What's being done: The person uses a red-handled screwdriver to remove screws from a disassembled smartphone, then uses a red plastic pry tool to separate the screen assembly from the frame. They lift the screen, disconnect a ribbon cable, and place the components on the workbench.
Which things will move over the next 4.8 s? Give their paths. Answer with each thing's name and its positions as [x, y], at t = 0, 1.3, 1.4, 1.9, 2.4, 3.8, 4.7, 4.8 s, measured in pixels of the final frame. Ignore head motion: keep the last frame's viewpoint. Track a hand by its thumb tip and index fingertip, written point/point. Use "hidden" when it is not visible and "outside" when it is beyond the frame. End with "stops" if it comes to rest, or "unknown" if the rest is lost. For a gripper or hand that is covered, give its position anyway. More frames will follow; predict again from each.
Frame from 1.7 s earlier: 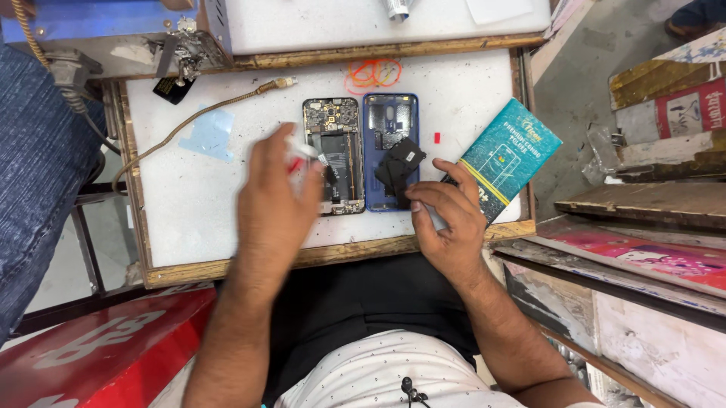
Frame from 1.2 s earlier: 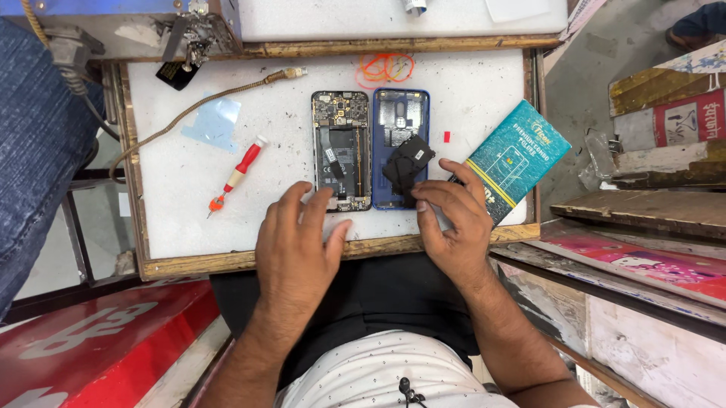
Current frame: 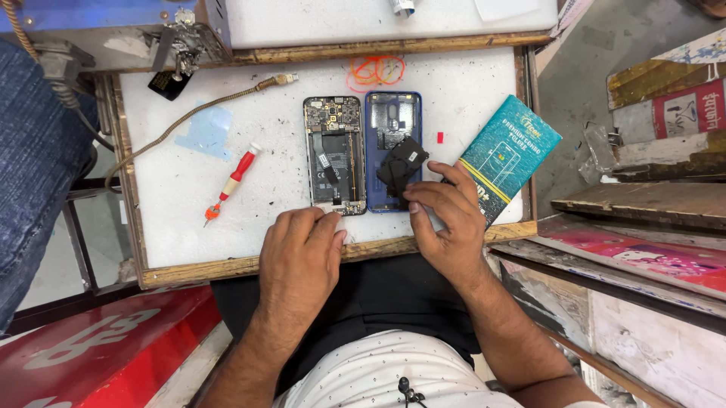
opened smartphone with exposed circuit board: [335, 155] [335, 155] [335, 155] [337, 159] [338, 167] [344, 188] stops
left hand: [343, 235]/[335, 214] [322, 123]/[321, 111] [307, 119]/[306, 105] [324, 120]/[325, 105] [318, 128]/[323, 107] [322, 136]/[327, 128] [325, 164]/[324, 145] [324, 167]/[325, 148]
right hand: [415, 203]/[409, 196] [421, 201]/[415, 197] [420, 203]/[414, 196] [418, 202]/[412, 197] [418, 203]/[412, 198] [363, 194]/[376, 127] [351, 196]/[365, 128] [352, 195]/[368, 128]

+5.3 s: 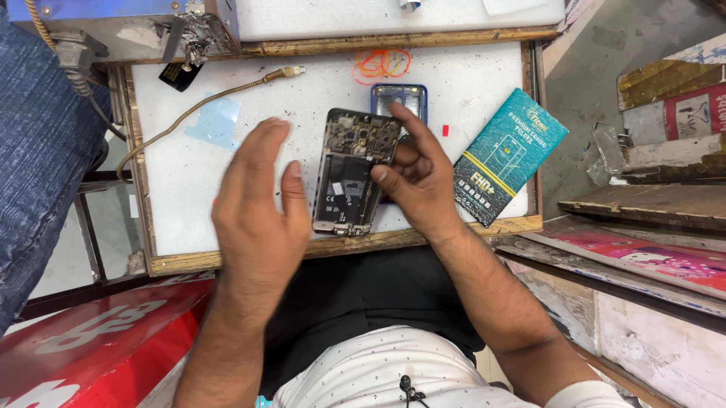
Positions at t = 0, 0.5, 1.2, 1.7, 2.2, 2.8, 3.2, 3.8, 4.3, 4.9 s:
red-handled screwdriver: [234, 168] [234, 168] [234, 168] [234, 168] [234, 168] [234, 168] [234, 168] [234, 168] [234, 168] [276, 172]
thin metal pry blade: hidden hidden hidden [298, 164] [306, 164] [305, 158] [307, 162] [310, 164] [257, 167] hidden
left hand: [294, 162]/[286, 127] [239, 197]/[220, 170] [185, 43]/[168, 33] [295, 175]/[292, 159] [308, 172]/[300, 159] [302, 167]/[301, 155] [301, 165]/[301, 157] [308, 166]/[310, 160] [250, 176]/[248, 160] [300, 168]/[229, 137]
right hand: [377, 170]/[397, 107] [376, 170]/[398, 109] [366, 175]/[381, 115] [369, 175]/[384, 114] [367, 176]/[383, 119] [368, 177]/[383, 121] [366, 177]/[383, 117] [366, 177]/[380, 118] [363, 174]/[379, 112] [361, 172]/[376, 107]

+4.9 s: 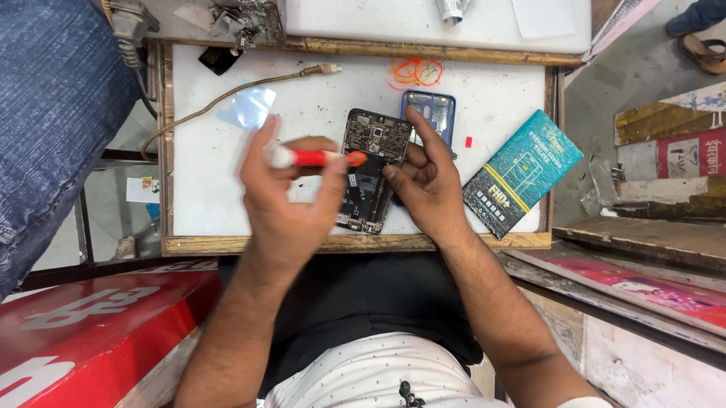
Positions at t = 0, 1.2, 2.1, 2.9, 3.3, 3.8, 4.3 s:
red-handled screwdriver: [322, 159] [376, 144] [381, 144] [397, 145] [400, 142] [399, 136] [392, 135]
left hand: [340, 158]/[281, 119] [380, 151]/[357, 134] [382, 153]/[360, 138] [398, 162]/[377, 151] [382, 159]/[387, 131] [394, 148]/[383, 115] [396, 143]/[375, 113]

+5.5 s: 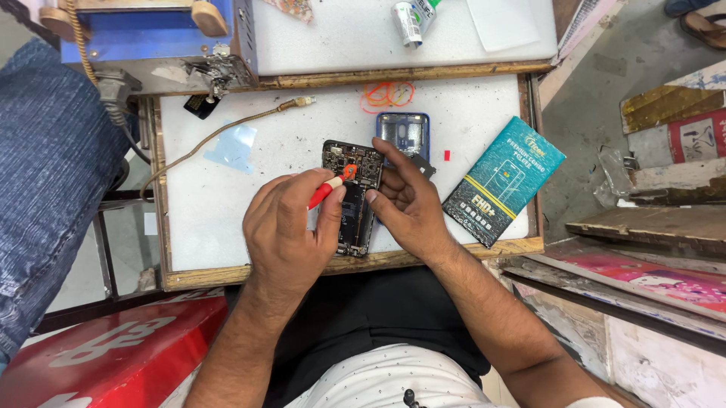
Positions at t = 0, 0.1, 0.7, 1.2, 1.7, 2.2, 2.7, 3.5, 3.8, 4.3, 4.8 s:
red-handled screwdriver: [331, 186] [341, 185] [342, 180] [322, 186] [318, 186] [322, 186] [323, 186] [347, 186] [305, 181] [305, 181] [326, 199]
opened smartphone with exposed circuit board: [349, 198] [350, 197] [349, 199] [347, 200] [345, 198] [347, 199] [346, 198] [353, 201] [345, 199] [346, 202] [344, 178]
left hand: [343, 187]/[318, 170] [344, 192]/[335, 177] [344, 188]/[340, 165] [329, 188]/[303, 165] [324, 188]/[296, 165] [330, 186]/[301, 166] [330, 190]/[304, 172] [342, 194]/[344, 168] [317, 176]/[277, 154] [311, 180]/[275, 162] [364, 233]/[320, 165]

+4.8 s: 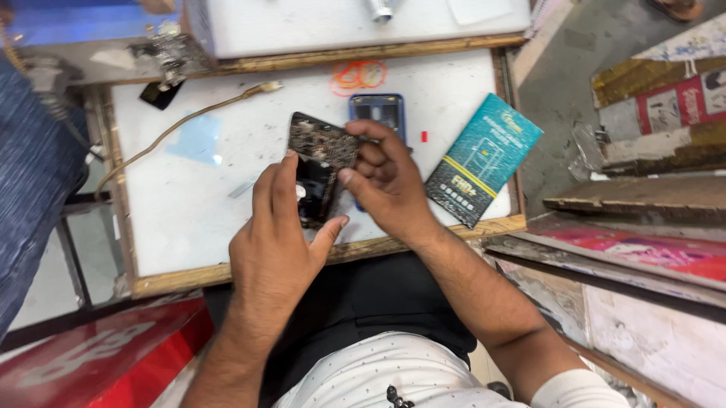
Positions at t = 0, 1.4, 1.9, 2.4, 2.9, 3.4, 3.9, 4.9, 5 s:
red-handled screwdriver: [299, 193] [297, 176] [299, 174] [303, 159] [293, 158] [283, 157] [272, 156] [256, 175] [254, 175]
opened smartphone with exposed circuit board: [318, 170] [306, 174] [310, 173] [314, 173] [318, 158] [323, 165] [300, 182] stops
left hand: [343, 225]/[289, 157] [304, 177]/[292, 169] [305, 172]/[293, 165] [303, 161]/[281, 135] [327, 160]/[339, 139] [319, 151]/[337, 125] [278, 151]/[243, 125] [259, 169]/[223, 150] [255, 168]/[220, 149]
right hand: [343, 178]/[348, 130] [341, 152]/[329, 141] [346, 148]/[332, 144] [347, 150]/[334, 146] [346, 149]/[337, 142] [356, 150]/[342, 136] [341, 161]/[334, 153] stops

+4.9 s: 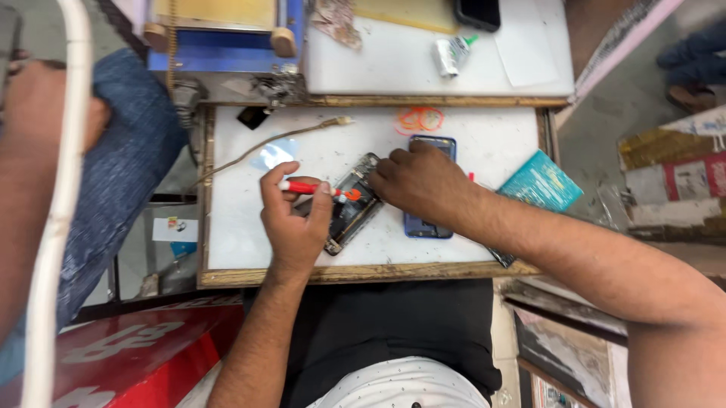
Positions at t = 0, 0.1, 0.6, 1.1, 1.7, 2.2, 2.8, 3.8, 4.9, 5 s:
right hand: [392, 190]/[391, 184] [391, 190]/[390, 184] [388, 185]/[389, 182] [384, 186]/[385, 180] [382, 182]/[385, 176] [398, 185]/[389, 180] [397, 191]/[389, 183] [383, 182]/[386, 174] [416, 162]/[409, 150] [417, 161]/[409, 154]

